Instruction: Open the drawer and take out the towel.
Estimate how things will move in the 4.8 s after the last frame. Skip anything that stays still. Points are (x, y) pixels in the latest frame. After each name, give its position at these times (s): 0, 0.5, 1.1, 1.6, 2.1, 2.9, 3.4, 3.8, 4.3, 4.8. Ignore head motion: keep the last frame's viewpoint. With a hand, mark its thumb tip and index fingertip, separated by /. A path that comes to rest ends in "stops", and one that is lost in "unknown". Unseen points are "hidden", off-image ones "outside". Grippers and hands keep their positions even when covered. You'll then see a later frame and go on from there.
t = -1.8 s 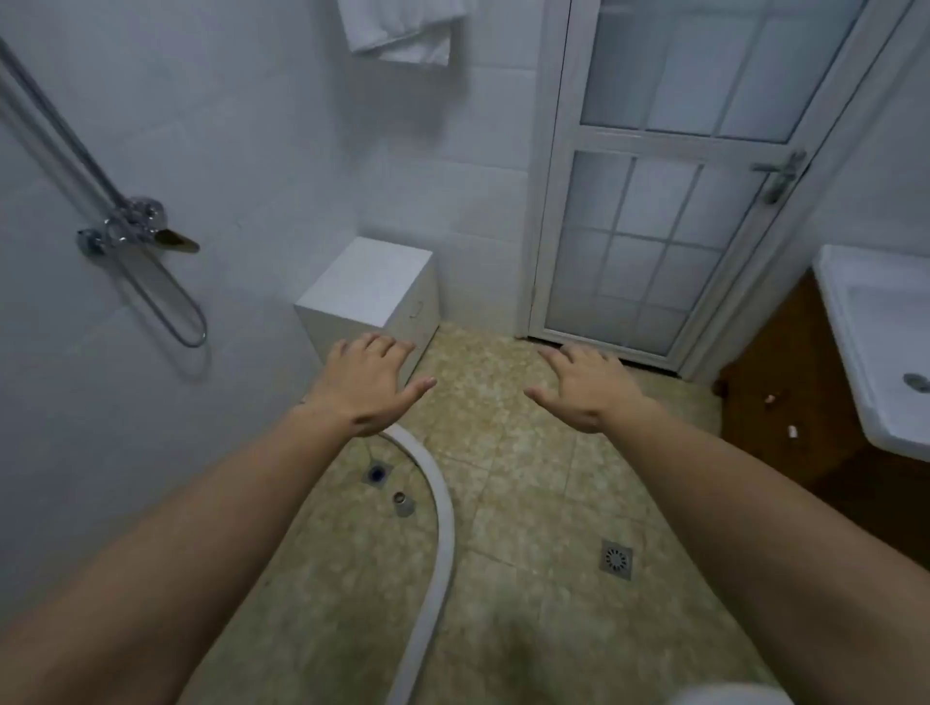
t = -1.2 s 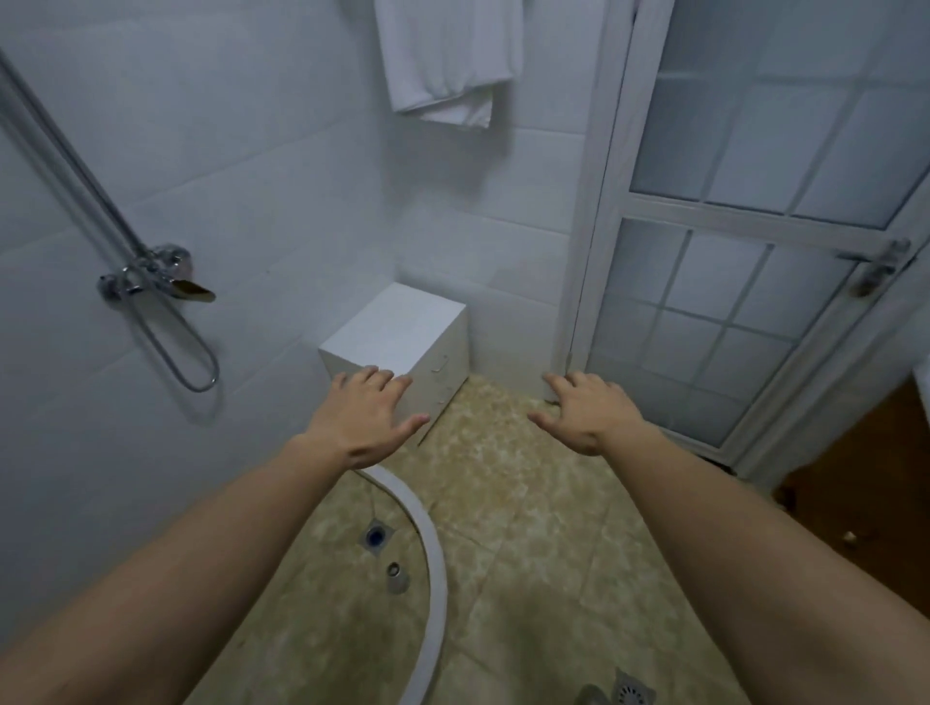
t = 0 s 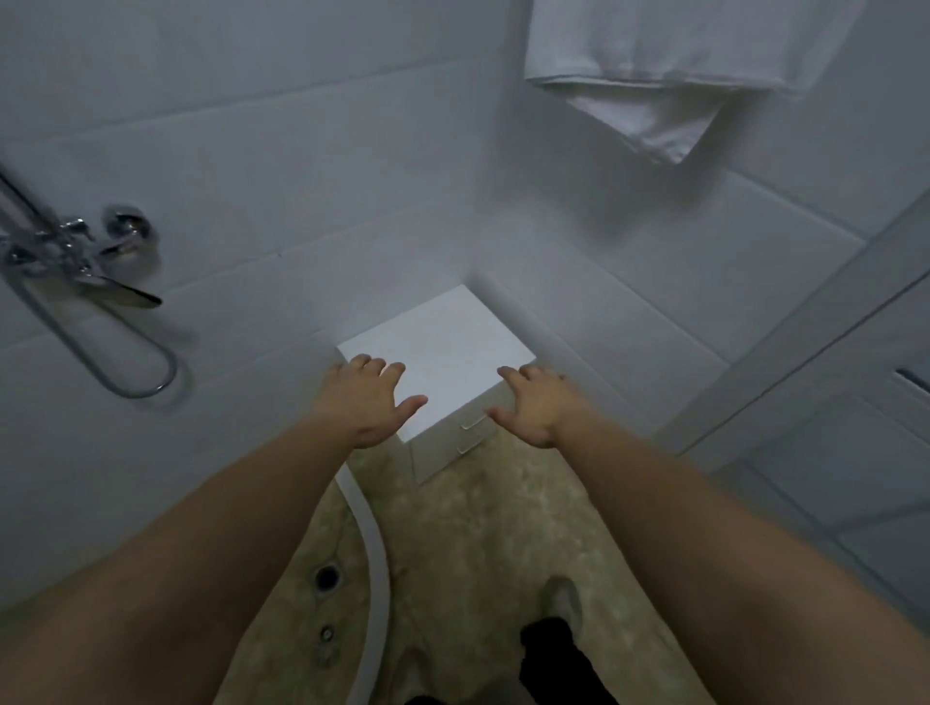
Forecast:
white wooden drawer: (469, 423) (469, 423) (469, 423) (469, 423) (472, 415) (486, 428) (490, 431) stops
left hand: (422, 394)/(398, 363) (485, 359)/(451, 344) (460, 361)/(437, 349) (448, 397)/(430, 383) (456, 390)/(444, 371) (455, 390)/(444, 370) (458, 398)/(445, 378) (472, 429)/(465, 412) (491, 441)/(461, 409) (473, 435)/(461, 424)
right hand: (489, 405)/(503, 365) (535, 357)/(526, 329) (489, 389)/(482, 371) (471, 433)/(466, 417) (468, 438)/(466, 425) (482, 449)/(485, 449) (485, 454)/(494, 457) (491, 423)/(485, 400) (494, 443)/(474, 402) (472, 430)/(472, 412)

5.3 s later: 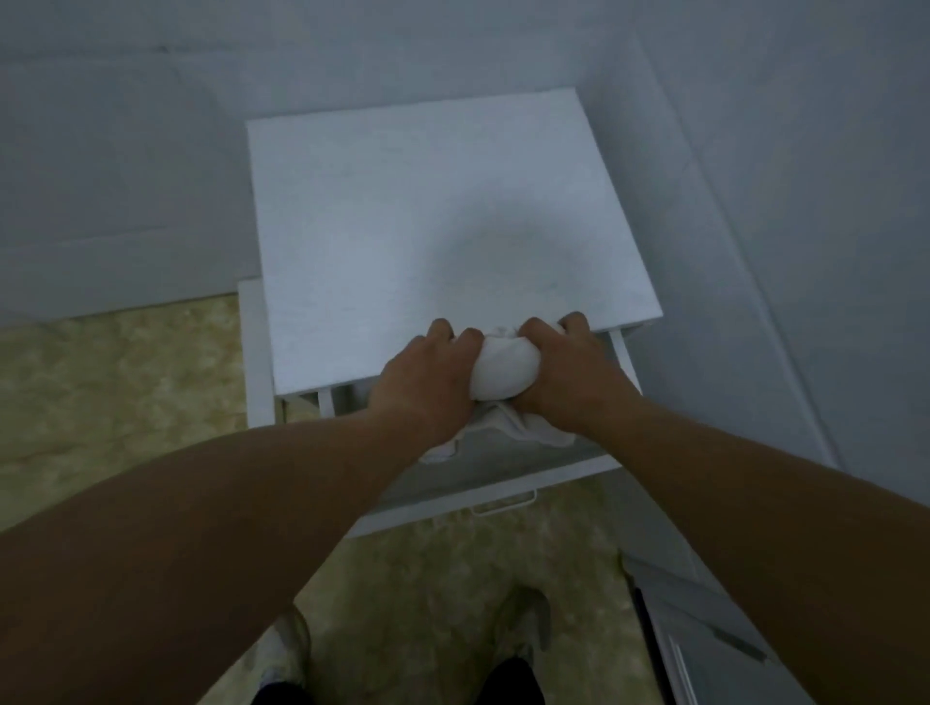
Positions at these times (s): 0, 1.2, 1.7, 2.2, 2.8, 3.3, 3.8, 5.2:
white wooden drawer: (494, 465) (494, 465) (494, 465) (477, 450) (469, 408) (448, 376) (491, 372) (491, 372)
white hand towel: (501, 381) (480, 207) (480, 207) (480, 207) (480, 207) (480, 207) (480, 207) (516, 212)
left hand: (487, 393)/(476, 343) (443, 301)/(414, 235) (433, 302)/(409, 244) (429, 312)/(409, 254) (427, 310)/(408, 253) (427, 308)/(409, 253) (381, 257)/(357, 207) (520, 168)/(473, 116)
right hand: (496, 397)/(516, 341) (481, 312)/(505, 252) (442, 493)/(441, 402) (441, 519)/(430, 423) (430, 456)/(437, 352) (426, 392)/(433, 292) (463, 309)/(494, 225) (521, 143)/(573, 67)

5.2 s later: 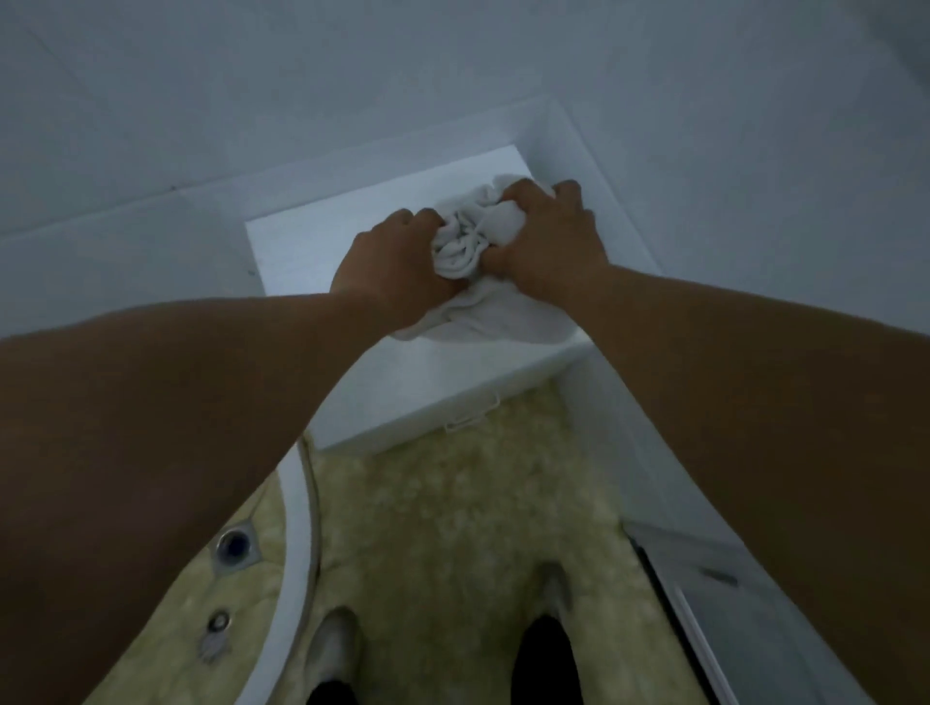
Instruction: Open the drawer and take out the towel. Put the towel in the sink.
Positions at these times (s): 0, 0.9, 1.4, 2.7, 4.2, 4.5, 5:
white hand towel: (480, 262) outside hidden hidden hidden hidden hidden

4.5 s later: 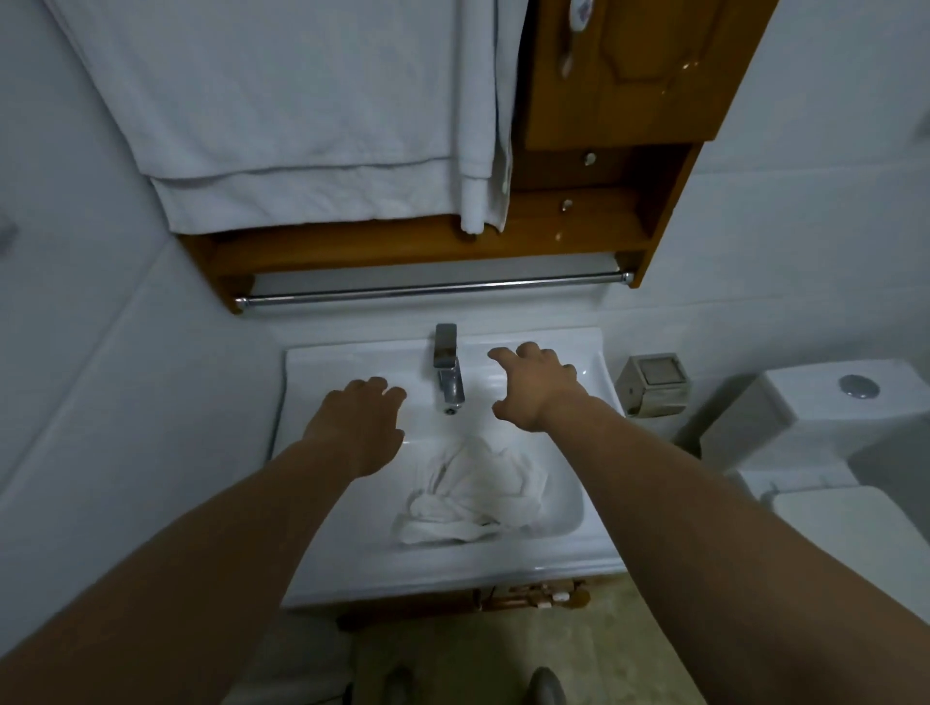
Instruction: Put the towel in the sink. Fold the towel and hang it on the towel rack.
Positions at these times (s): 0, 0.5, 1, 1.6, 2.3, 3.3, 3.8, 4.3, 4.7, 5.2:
white hand towel: (474, 491) (474, 491) (474, 491) (468, 483) (438, 434) (410, 245) (418, 215) (404, 246) (409, 252) (460, 206)
left hand: (402, 424)/(399, 387) (386, 378)/(381, 344) (397, 489)/(393, 467) (437, 529)/(430, 496) (400, 372)/(401, 378) (319, 45)/(328, 70) (356, 58)/(359, 83) (371, 93)/(348, 115) (336, 51)/(361, 67) outside/(370, 9)
right hand: (496, 405)/(495, 349) (495, 370)/(492, 314) (471, 481)/(467, 449) (457, 527)/(459, 522) (431, 378)/(438, 383) (390, 62)/(386, 65) outside (363, 46)/(368, 46) (382, 74)/(373, 85) (434, 55)/(435, 63)

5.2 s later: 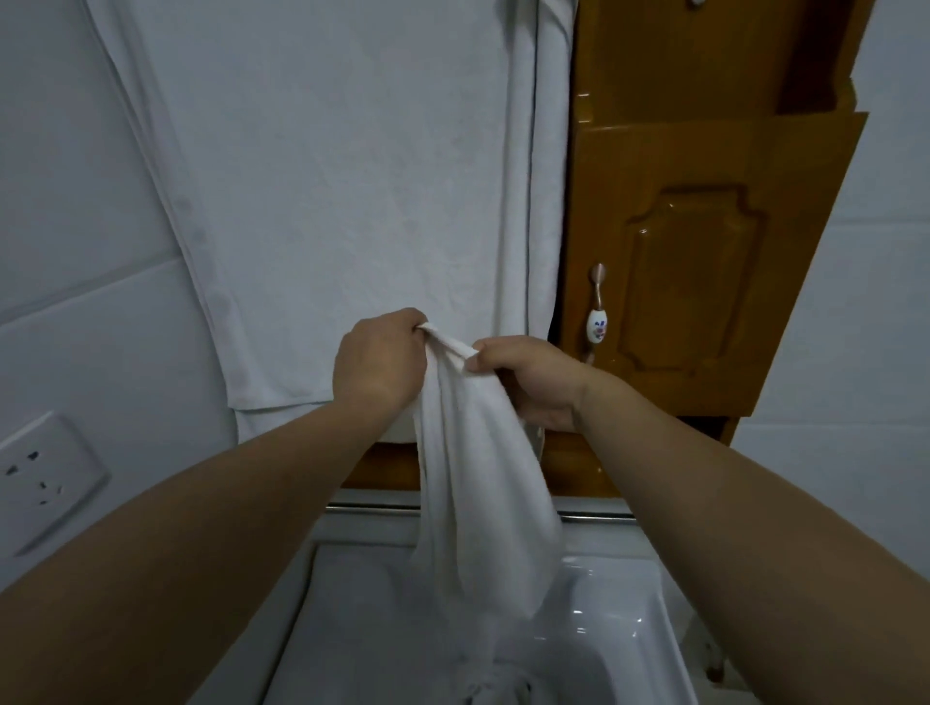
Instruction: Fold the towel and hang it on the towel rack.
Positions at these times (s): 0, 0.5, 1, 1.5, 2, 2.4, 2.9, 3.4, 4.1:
white hand towel: (482, 480) (424, 453) (333, 455) (368, 447) (374, 454) (393, 474) (402, 466) (405, 467) (403, 447)
left hand: (410, 320)/(420, 319) (315, 297)/(330, 298) (335, 303)/(354, 300) (285, 279)/(303, 279) (331, 312)/(347, 316) (369, 334)/(378, 339) (357, 347)/(360, 349) (402, 371)/(410, 384) (409, 375)/(406, 380)
right hand: (463, 370)/(463, 374) (498, 408)/(506, 415) (406, 363)/(411, 357) (369, 390)/(386, 402) (410, 313)/(416, 314) (388, 355)/(386, 343) (406, 312)/(406, 320) (410, 327)/(410, 338) (434, 309)/(429, 314)

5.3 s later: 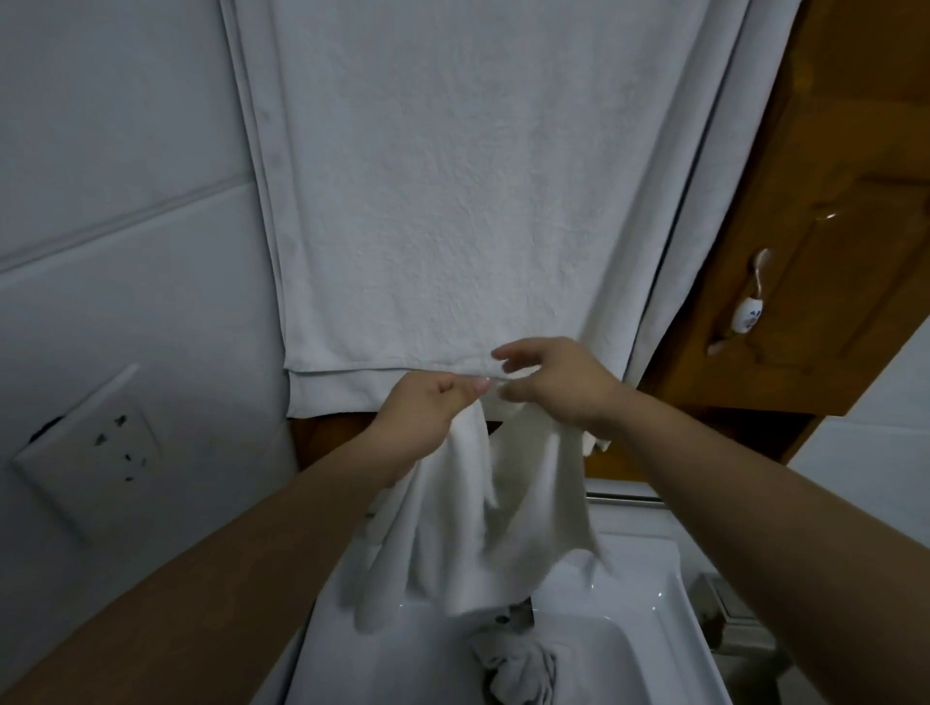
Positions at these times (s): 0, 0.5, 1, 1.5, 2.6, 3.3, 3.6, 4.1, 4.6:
white hand towel: (477, 509) (508, 538) (493, 496) (483, 543) (473, 532) (476, 531) (454, 535) (525, 499) (474, 534)
left hand: (486, 374)/(476, 384) (496, 409)/(505, 416) (466, 440)/(456, 448) (496, 417)/(503, 404) (467, 418)/(481, 421) (454, 419)/(467, 416) (461, 419)/(475, 413) (509, 407)/(511, 401) (456, 386)/(461, 398)
right hand: (500, 391)/(492, 352) (510, 410)/(512, 413) (542, 389)/(545, 393) (510, 401)/(507, 400) (490, 413)/(485, 411) (480, 425)/(469, 403) (491, 413)/(473, 418) (544, 371)/(534, 368) (522, 403)/(517, 403)

